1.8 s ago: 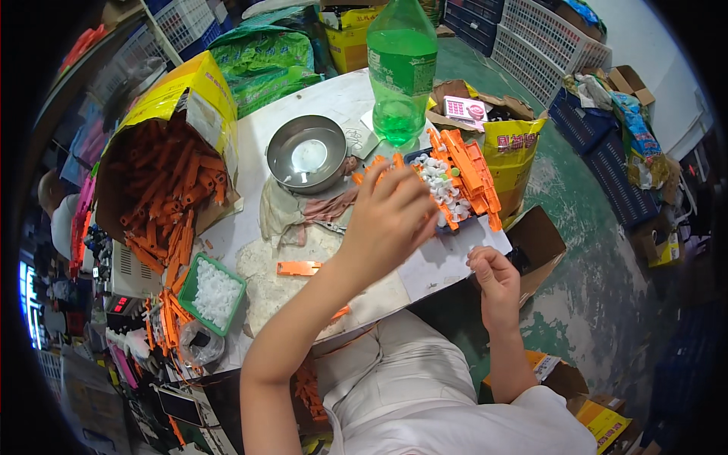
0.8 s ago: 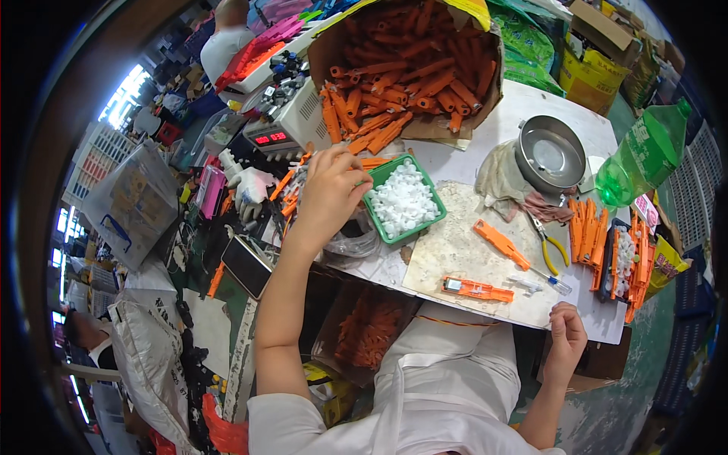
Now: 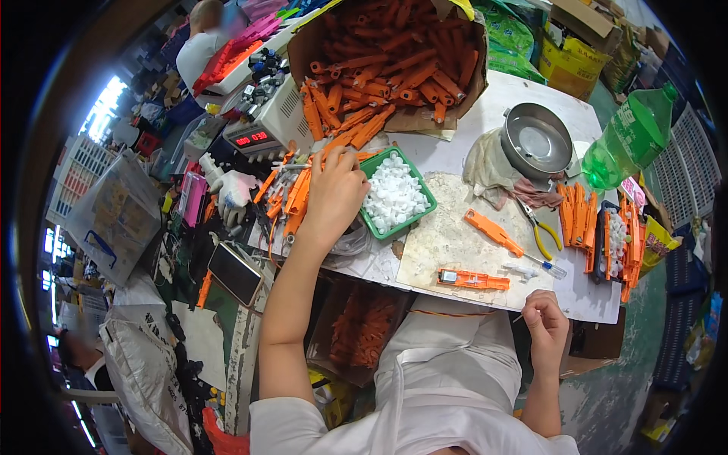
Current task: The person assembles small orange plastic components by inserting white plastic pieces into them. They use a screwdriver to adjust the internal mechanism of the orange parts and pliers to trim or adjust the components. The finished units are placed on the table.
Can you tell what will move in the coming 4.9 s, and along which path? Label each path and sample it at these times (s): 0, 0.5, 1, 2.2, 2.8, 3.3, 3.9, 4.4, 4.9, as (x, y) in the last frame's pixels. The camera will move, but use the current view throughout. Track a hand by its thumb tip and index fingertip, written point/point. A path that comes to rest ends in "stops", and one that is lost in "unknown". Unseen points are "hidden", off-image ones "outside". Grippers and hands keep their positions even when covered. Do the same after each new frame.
small white plastic gear: hidden hidden hidden (493, 276) (492, 276) (492, 278) (497, 294) (492, 302) (488, 296)
thin metal pin: (518, 318) (516, 318) (514, 318) (507, 280) (498, 284) hidden hidden hidden hidden
left hand: (365, 187)/(360, 182) (356, 180)/(353, 180) (361, 174)/(357, 171) (489, 279)/(480, 281) (484, 278)/(478, 276) (484, 277)/(479, 274) (490, 298)/(488, 287) (491, 302)/(495, 285) (480, 297)/(485, 278)
right hand: (523, 310)/(526, 315) (520, 309)/(525, 315) (518, 310)/(521, 314) (503, 284)/(515, 283) (491, 291)/(505, 289) (489, 283)/(502, 272) (495, 300)/(508, 288) (492, 299)/(502, 293) (491, 294)/(499, 288)

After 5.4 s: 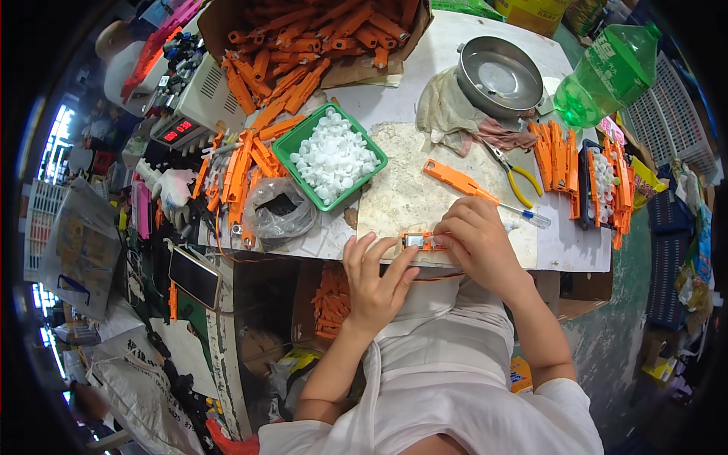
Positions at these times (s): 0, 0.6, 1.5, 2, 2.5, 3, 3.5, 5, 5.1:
small silver motor: (414, 240) (416, 243) (416, 244) (416, 242) (417, 244) (418, 245) (419, 247) (440, 262) (435, 267)
left hand: (415, 269)/(412, 249) (429, 271)/(430, 249) (423, 270)/(426, 254) (414, 255)/(413, 233) (413, 254)/(413, 237) (412, 257)/(414, 237) (417, 256)/(413, 234) (445, 279)/(441, 247) (436, 271)/(432, 250)
right hand: (441, 241)/(443, 233) (437, 239)/(439, 230) (439, 244)/(439, 233) (439, 259)/(439, 233) (437, 257)/(435, 235) (436, 258)/(435, 235) (435, 258)/(435, 233) (451, 279)/(460, 261) (449, 277)/(457, 258)

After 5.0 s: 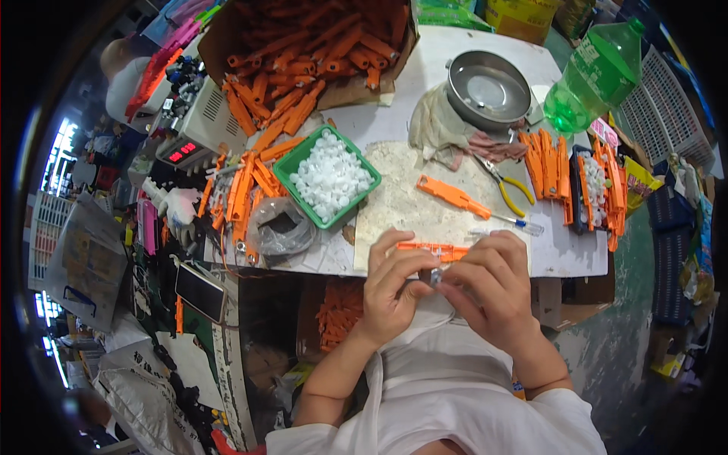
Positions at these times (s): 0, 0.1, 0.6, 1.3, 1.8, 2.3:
small silver motor: (432, 275) (429, 280) (409, 254) stops
white plastic plunger rod: (478, 234) (478, 234) (478, 234) (490, 235) (468, 249) (459, 249)
left hand: (439, 291)/(435, 261) (431, 284)/(426, 264) (405, 259)/(409, 244) (401, 262)/(401, 245) (425, 282)/(424, 255) (436, 290)/(432, 258)
right hand: (444, 291)/(452, 274) (443, 289)/(450, 270) (471, 283)/(477, 272) (515, 240)/(518, 230) (494, 253)/(498, 245) (481, 258)/(485, 246)

